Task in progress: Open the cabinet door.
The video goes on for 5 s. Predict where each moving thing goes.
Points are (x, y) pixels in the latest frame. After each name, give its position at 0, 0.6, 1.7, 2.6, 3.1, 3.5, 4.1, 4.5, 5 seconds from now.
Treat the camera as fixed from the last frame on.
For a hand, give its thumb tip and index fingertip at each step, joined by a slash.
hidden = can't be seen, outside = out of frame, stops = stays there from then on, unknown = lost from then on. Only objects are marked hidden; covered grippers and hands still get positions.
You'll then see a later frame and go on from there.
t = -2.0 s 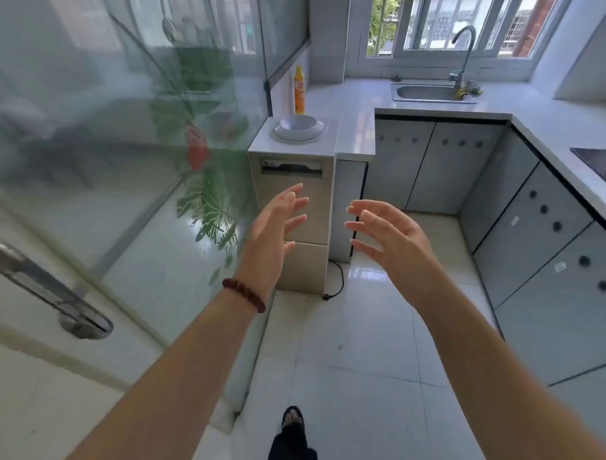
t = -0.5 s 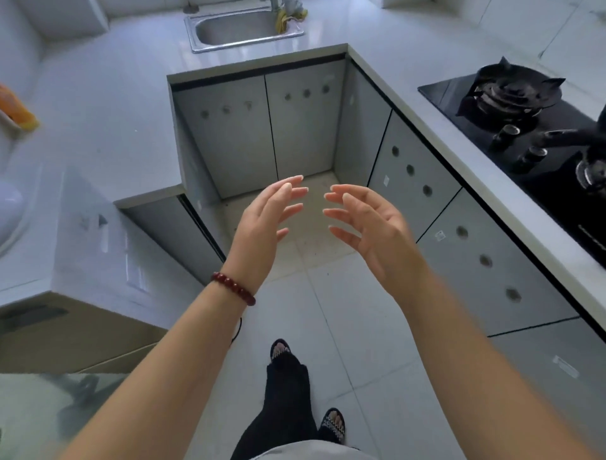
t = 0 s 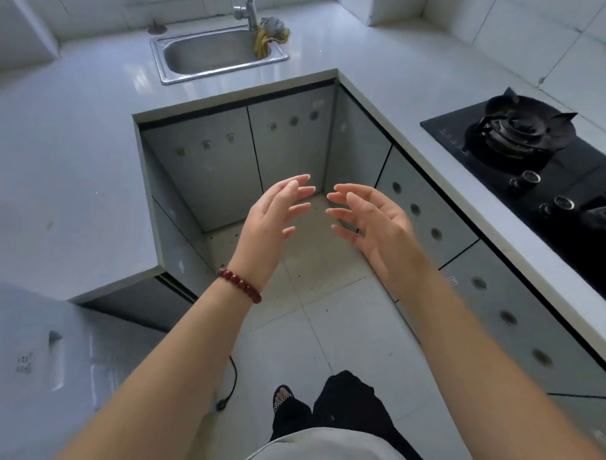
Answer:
left hand: (295, 181)/(314, 174) (317, 75)/(329, 82) (360, 19)/(371, 31) (363, 53)/(377, 65) (364, 116)/(374, 124) (360, 147)/(370, 153) (363, 149)/(375, 145) (368, 156)/(382, 146) (373, 155)/(387, 143)
right hand: (345, 197)/(333, 190) (345, 84)/(337, 83) (373, 39)/(375, 43) (376, 92)/(375, 86) (375, 143)/(378, 138) (365, 166)/(372, 162) (372, 156)/(378, 150) (380, 163)/(380, 153) (380, 166)/(381, 157)

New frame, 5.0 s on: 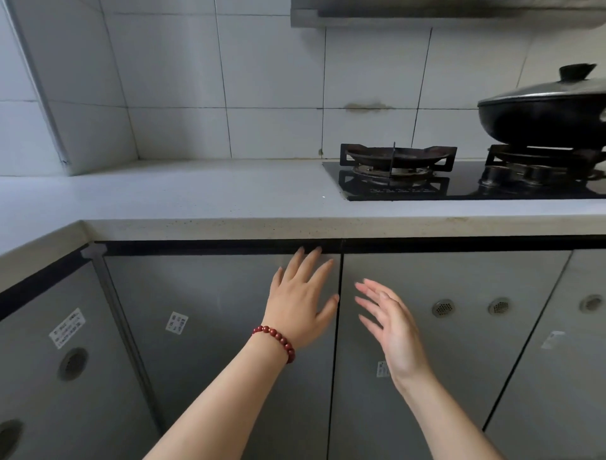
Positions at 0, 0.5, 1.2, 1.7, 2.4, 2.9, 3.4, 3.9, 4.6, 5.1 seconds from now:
gray cabinet door with black trim: (232, 337) (230, 340) (246, 365) (256, 410) (239, 451) outside outside outside (91, 372) (91, 372)
left hand: (336, 292)/(330, 258) (331, 291)/(333, 251) (338, 325)/(323, 268) (312, 320)/(284, 290) outside/(235, 369) outside unknown
right hand: (380, 293)/(362, 278) (371, 283)/(353, 268) (370, 279)/(340, 272) (367, 299)/(328, 302) (350, 349)/(297, 379) (280, 443)/outside outside outside outside (274, 401)/(202, 431)

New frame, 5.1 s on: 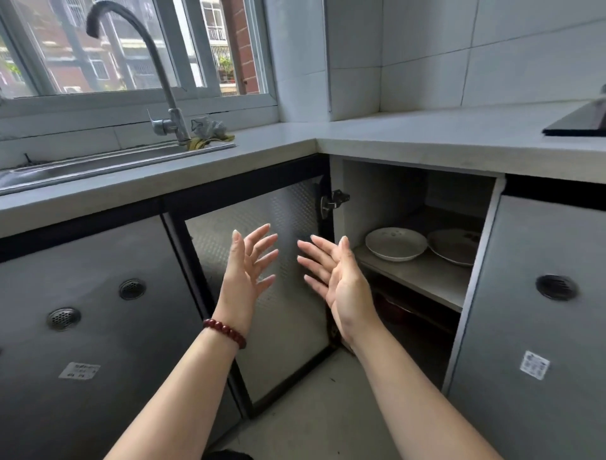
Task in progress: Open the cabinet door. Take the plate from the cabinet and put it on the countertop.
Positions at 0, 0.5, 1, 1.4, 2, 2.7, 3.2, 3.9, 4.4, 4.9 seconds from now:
white plate with pink flowers: (396, 244) (396, 244) (396, 244) (396, 244) (396, 244) (391, 244) (389, 247) (390, 256) (392, 262) (389, 264)
left hand: (238, 230)/(274, 224) (331, 222)/(358, 224) (346, 220)/(370, 221) (346, 228)/(369, 229) (346, 230)/(368, 233) (346, 228)/(366, 233) (348, 228)/(364, 234) (339, 231)/(355, 239) (344, 230)/(366, 239) (341, 232)/(363, 243)
right hand: (341, 239)/(306, 236) (416, 237)/(383, 234) (419, 243)/(395, 239) (417, 249)/(394, 244) (416, 246)/(402, 241) (425, 245)/(416, 243) (429, 248)/(419, 247) (435, 254)/(421, 252) (437, 254)/(422, 254) (437, 257)/(416, 257)

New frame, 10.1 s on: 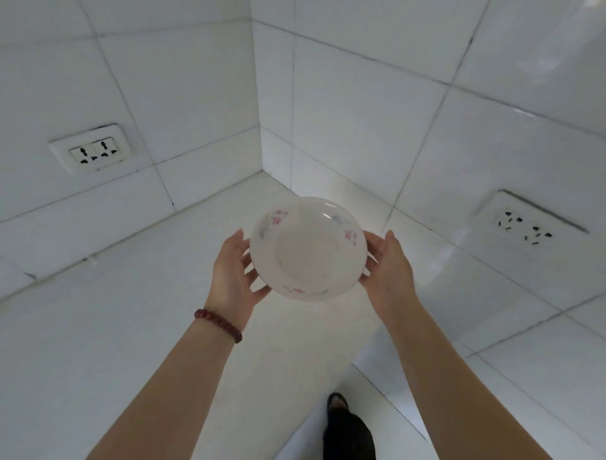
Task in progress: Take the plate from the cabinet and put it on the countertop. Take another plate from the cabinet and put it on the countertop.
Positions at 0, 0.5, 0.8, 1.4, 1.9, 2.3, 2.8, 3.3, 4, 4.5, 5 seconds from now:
white plate with pink flowers: (309, 248) (269, 200) (266, 201) (262, 204) (261, 201) (262, 203) (261, 203) (261, 203) (261, 203) (261, 203) hidden
left hand: (245, 234)/(265, 239) (223, 186)/(233, 189) (225, 186)/(233, 196) (227, 193)/(235, 201) (227, 193)/(236, 198) (227, 194)/(236, 200) (233, 180)/(232, 183) (250, 158)/(246, 154) (178, 244)/(160, 229) unknown
right hand: (384, 234)/(355, 235) (320, 174)/(299, 180) (307, 175)/(291, 181) (296, 180)/(283, 185) (293, 180)/(282, 182) (296, 181)/(283, 184) (296, 169)/(289, 174) (297, 145)/(286, 149) (232, 199)/(213, 210) unknown

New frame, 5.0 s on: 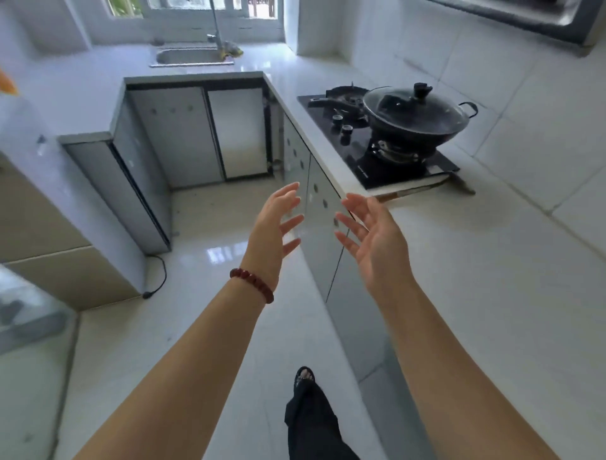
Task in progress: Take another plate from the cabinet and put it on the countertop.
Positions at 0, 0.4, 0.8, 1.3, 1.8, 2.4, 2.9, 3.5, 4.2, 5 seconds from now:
left hand: (296, 196)/(308, 184) (238, 110)/(247, 109) (210, 82)/(218, 83) (175, 41)/(186, 45) (208, 26)/(216, 28) (235, 22)/(241, 26) (249, 31)/(255, 33) (265, 98)/(271, 99) (288, 125)/(292, 126) (302, 126)/(310, 135)
right hand: (366, 199)/(343, 195) (291, 117)/(277, 116) (250, 87)/(238, 88) (211, 52)/(202, 51) (232, 34)/(226, 33) (253, 30)/(249, 30) (261, 42)/(258, 40) (275, 110)/(273, 107) (297, 135)/(297, 132) (303, 141)/(305, 137)

